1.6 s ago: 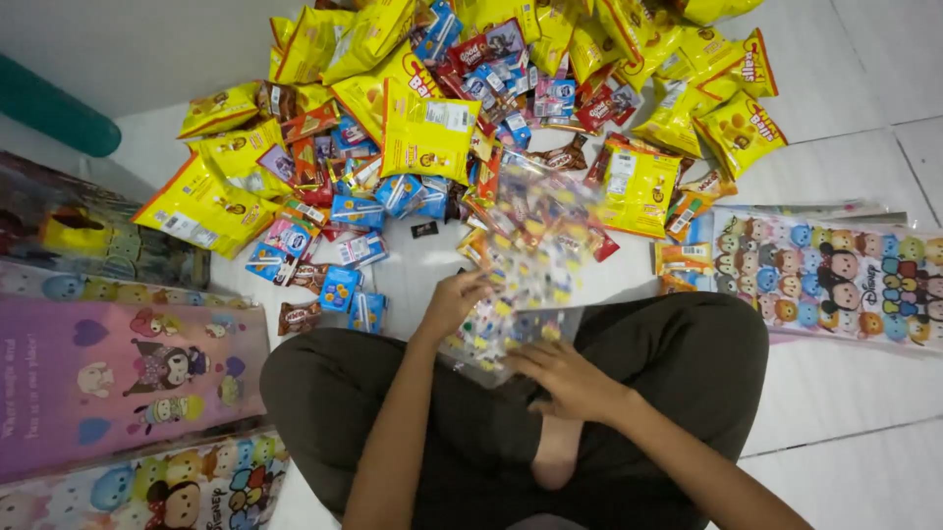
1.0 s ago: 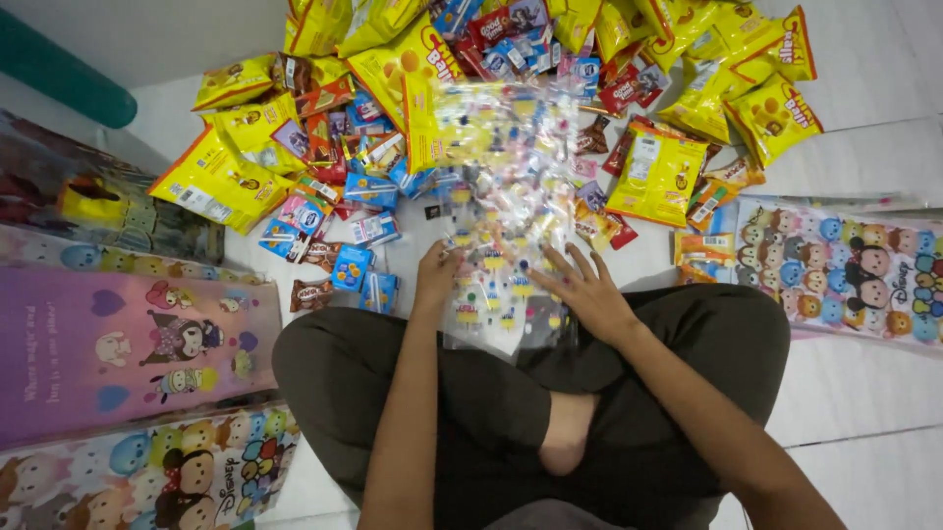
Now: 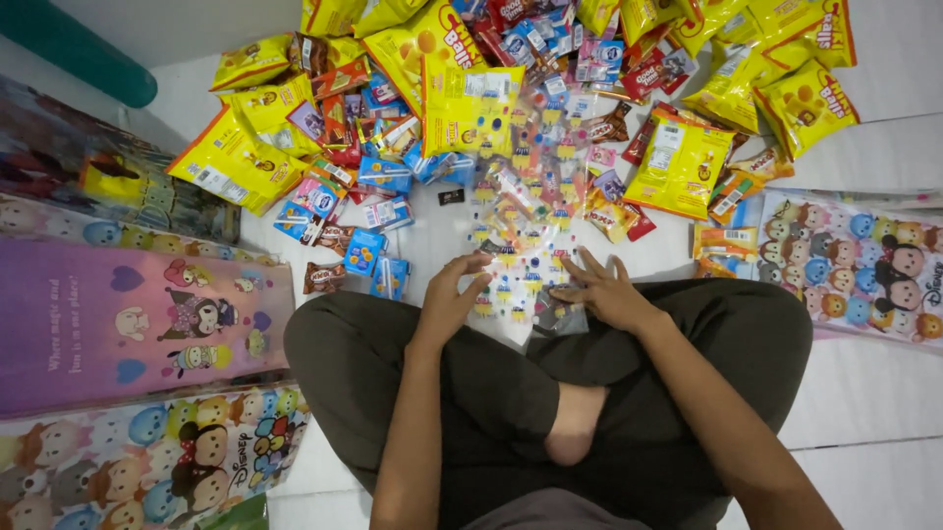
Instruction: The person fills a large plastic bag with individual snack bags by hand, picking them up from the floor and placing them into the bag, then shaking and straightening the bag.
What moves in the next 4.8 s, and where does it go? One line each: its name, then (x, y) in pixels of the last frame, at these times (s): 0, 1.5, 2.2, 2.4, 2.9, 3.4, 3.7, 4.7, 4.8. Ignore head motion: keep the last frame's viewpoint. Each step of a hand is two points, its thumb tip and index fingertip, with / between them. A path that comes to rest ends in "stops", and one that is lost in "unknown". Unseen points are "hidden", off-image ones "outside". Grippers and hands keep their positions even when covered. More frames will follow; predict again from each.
clear patterned plastic bag: (528, 213) (532, 190) (532, 191) (533, 188) (531, 186) (539, 180) (540, 178) (543, 191) (542, 193)
small blue milk carton: (389, 277) (389, 277) (389, 277) (389, 277) (389, 277) (411, 278) (428, 252) (513, 275) (513, 278)
left hand: (491, 276)/(492, 259) (518, 283)/(514, 275) (495, 283)/(512, 282) (490, 286)/(513, 278) (448, 253)/(434, 236) (422, 301)/(396, 266) (445, 249)/(414, 235) (506, 292)/(506, 258) (502, 294)/(503, 260)
right hand: (583, 304)/(553, 297) (573, 280)/(573, 277) (567, 282)/(570, 271) (557, 277)/(551, 275) (565, 284)/(556, 259) (569, 285)/(559, 248) (569, 286)/(561, 248) (588, 293)/(561, 257) (584, 290)/(560, 256)

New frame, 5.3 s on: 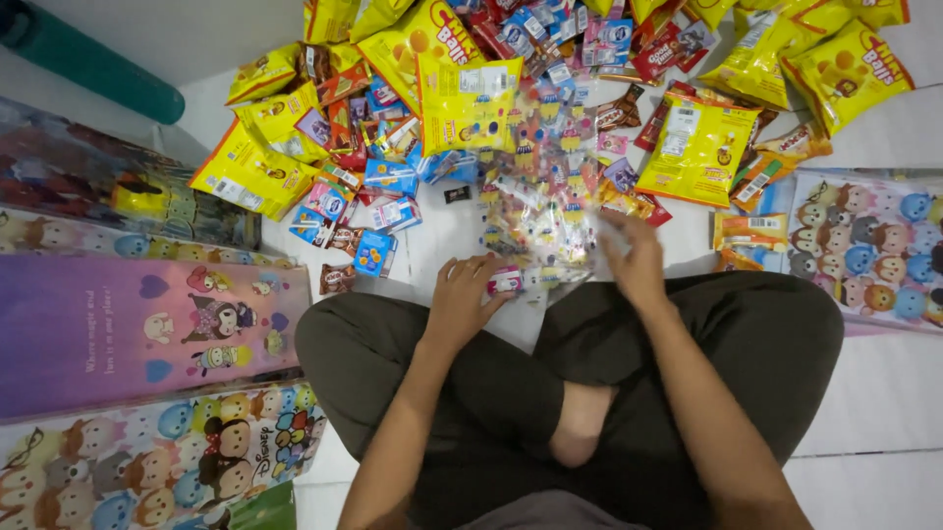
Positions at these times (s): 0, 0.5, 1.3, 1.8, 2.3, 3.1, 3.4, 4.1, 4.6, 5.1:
clear patterned plastic bag: (539, 191) (520, 197) (521, 189) (522, 192) (523, 196) (524, 194) (522, 191) (521, 193) (513, 194) (511, 185)
yellow-orange snack packet: (620, 200) (632, 212) (530, 269) (519, 277) stops
red cookie packet: (650, 209) (650, 209) (650, 209) (650, 209) (637, 208) (546, 267) (526, 271) (523, 276) (523, 273) (519, 268)
thin gold wafer stick packet: hidden hidden hidden hidden hidden hidden hidden hidden (618, 194) (526, 265)
yellow Chiki Balls snack bag: (697, 149) (697, 149) (697, 149) (697, 149) (699, 160) (671, 156) stops
left hand: (510, 293)/(503, 261) (487, 273)/(484, 258) (523, 298)/(521, 258) (529, 300)/(521, 250) (526, 299)/(522, 248) (525, 296)/(519, 247) (527, 293)/(524, 249) (526, 299)/(524, 259) (527, 294)/(522, 254) (526, 290)/(518, 254)
right hand: (601, 235)/(599, 214) (628, 227)/(647, 198) (529, 283)/(529, 252) (585, 217)/(582, 213) (630, 234)/(659, 210) (540, 268)/(549, 248) (518, 292)/(527, 257) (591, 180)/(612, 177) (603, 181)/(629, 173) (513, 280)/(523, 255)

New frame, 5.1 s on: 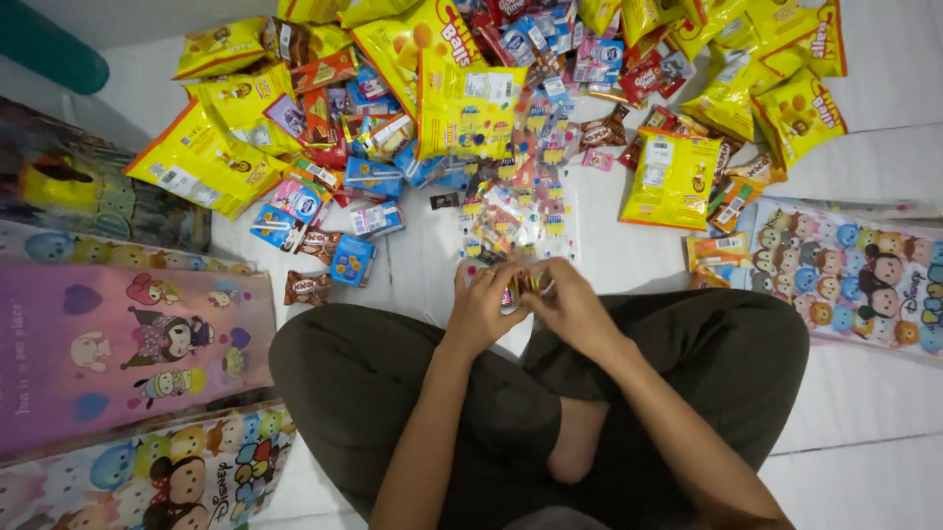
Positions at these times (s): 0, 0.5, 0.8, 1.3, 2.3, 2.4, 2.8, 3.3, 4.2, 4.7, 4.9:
small blue milk carton: (507, 297) (512, 301) (520, 303) (524, 302) (529, 294) (529, 294) (523, 299) (511, 303) (504, 305) (485, 299) (491, 300)
yellow-orange snack packet: (516, 289) (523, 293) (530, 298) (538, 297) (540, 291) (541, 289) (533, 296) (521, 298) hidden hidden hidden
red cookie packet: (523, 284) (532, 294) (539, 297) (548, 292) (549, 278) (548, 277) (539, 286) (527, 295) (513, 300) stops
thin gold wafer stick packet: (536, 283) (539, 292) (544, 296) (550, 299) (553, 291) (554, 290) (544, 298) (534, 300) (525, 304) hidden hidden
brown chocolate snack packet: hidden hidden hidden hidden (623, 129) (629, 132) (663, 129) (554, 286) (534, 293) (541, 296) (541, 298)
left hand: (529, 307)/(523, 270) (536, 311)/(534, 272) (546, 314)/(541, 277) (549, 320)/(552, 280) (551, 301)/(553, 271) (550, 304)/(552, 271) (546, 318)/(546, 268) (536, 318)/(534, 277) (524, 321)/(521, 277) (499, 308)/(483, 262) (456, 315)/(463, 290)
right hand: (522, 298)/(532, 272) (539, 310)/(540, 282) (548, 304)/(540, 284) (595, 184)/(591, 156) (629, 132)/(620, 119) (631, 136)/(630, 118) (660, 136)/(668, 126) (563, 297)/(555, 283) (544, 294)/(539, 287) (594, 302)/(579, 272) (560, 337)/(563, 281)

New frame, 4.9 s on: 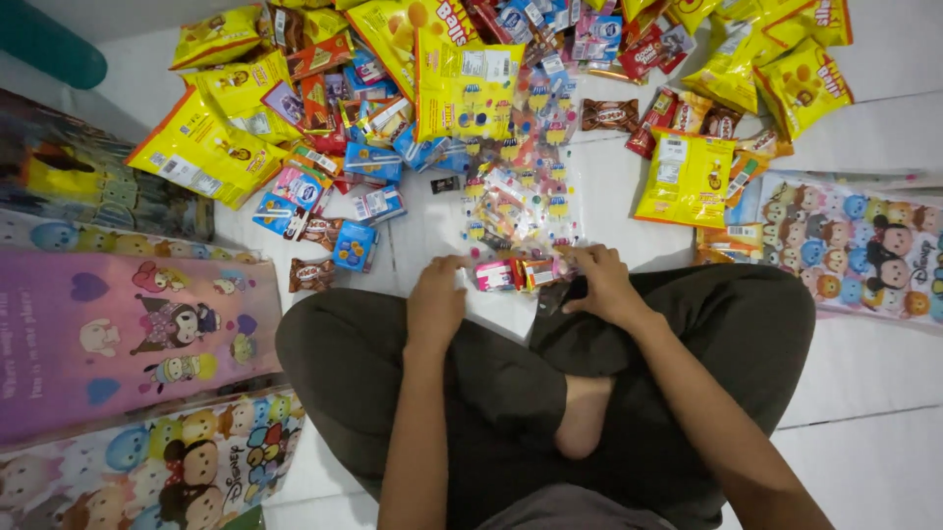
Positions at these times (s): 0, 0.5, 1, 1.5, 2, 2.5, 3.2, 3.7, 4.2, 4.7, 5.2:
clear patterned plastic bag: (520, 184) (525, 180) (536, 179) (527, 186) (533, 183) (540, 185) (593, 243) (649, 301) (550, 251) (524, 174) (552, 145)
small blue milk carton: (495, 275) (497, 277) (509, 272) (511, 277) (508, 277) (510, 262) (530, 293) (578, 365) (521, 304) (507, 242) (523, 234)
red cookie packet: (519, 274) (519, 275) (536, 267) (538, 269) (541, 253) (559, 239) hidden hidden hidden hidden (580, 220)
left hand: (461, 290)/(467, 265) (473, 286)/(473, 282) (489, 277)/(486, 278) (488, 286)/(487, 284) (492, 285)/(486, 283) (470, 276)/(470, 280) (459, 230)/(455, 249) (464, 299)/(466, 308) (444, 228)/(446, 234) (506, 267)/(486, 236) (532, 230)/(514, 214)
right hand: (565, 312)/(567, 256) (541, 299)/(543, 259) (542, 291)/(549, 254) (566, 285)/(560, 252) (562, 279)/(565, 256) (593, 244)/(594, 241) (716, 175)/(723, 178) (848, 157)/(878, 164) (673, 156)/(682, 150) (582, 225)/(612, 204) (542, 254)/(559, 224)

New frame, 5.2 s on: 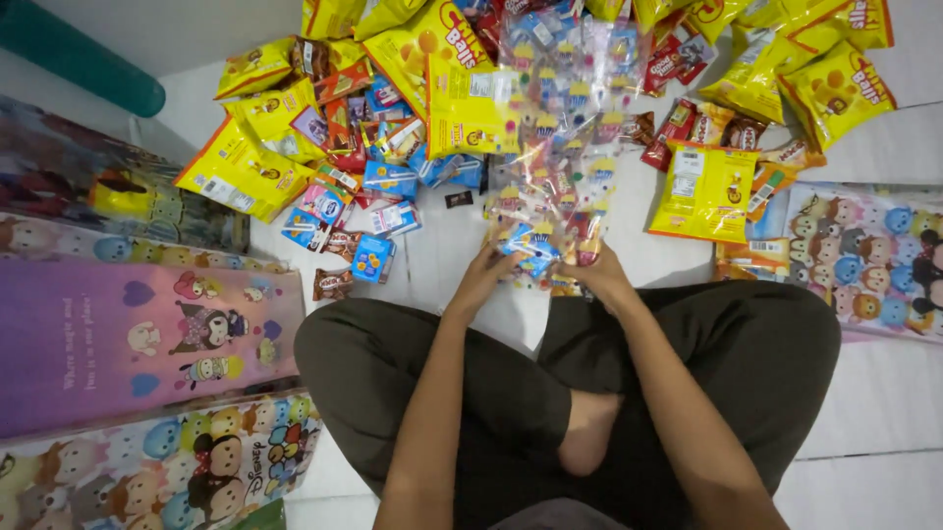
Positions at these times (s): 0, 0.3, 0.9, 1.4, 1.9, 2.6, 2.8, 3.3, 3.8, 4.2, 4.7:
clear patterned plastic bag: (557, 162) (537, 147) (557, 154) (558, 197) (558, 196) (555, 198) stops
small blue milk carton: (529, 249) (526, 251) (527, 246) (545, 269) (541, 267) (537, 271) (538, 274) (533, 277) (530, 275) (535, 276) (536, 269)
red cookie packet: (585, 236) (589, 233) (599, 225) (598, 252) (594, 248) (591, 246) (589, 247) (584, 249) stops
left hand: (533, 246)/(519, 229) (492, 234)/(513, 232) (497, 251)/(489, 224) (513, 280)/(512, 281) (509, 279)/(507, 274) (509, 278)/(508, 280) (508, 278)/(509, 277) (511, 277)/(509, 277) (501, 267)/(496, 267) (507, 268)/(507, 267) (500, 263)/(494, 265)
right hand: (548, 269)/(568, 239) (549, 276)/(576, 216) (561, 266)/(574, 227) (573, 281)/(590, 262) (572, 265)/(604, 253) (572, 284)/(563, 266) (570, 292)/(564, 276) (566, 293)/(560, 286) (572, 294)/(568, 289) stops

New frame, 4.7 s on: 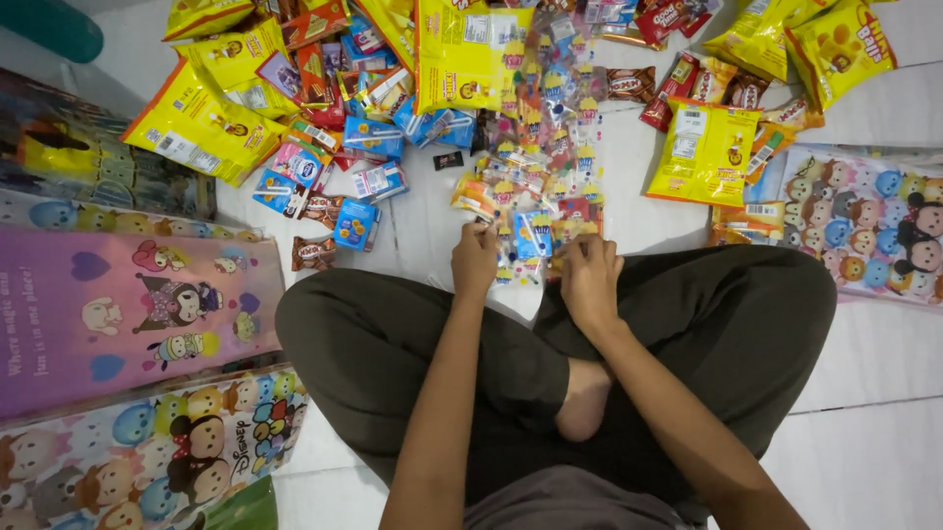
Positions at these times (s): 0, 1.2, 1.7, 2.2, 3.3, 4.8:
clear patterned plastic bag: (548, 159) (547, 140) (543, 186) (546, 194) (579, 187) (643, 173)
small blue milk carton: (532, 236) (521, 243) (533, 254) (518, 241) (500, 236) (573, 218)
small black candy packet: hidden (471, 221) hidden hidden (465, 215) (476, 156)
left hand: (494, 229)/(487, 232) (530, 240)/(503, 224) (519, 240)/(510, 228) (479, 225)/(475, 222) (473, 219)/(469, 212) (445, 141)/(436, 123)
right hand: (572, 263)/(563, 259) (553, 258)/(567, 220) (585, 243)/(596, 232) (619, 212)/(621, 210) (698, 152)/(737, 146) (791, 129)/(786, 137)

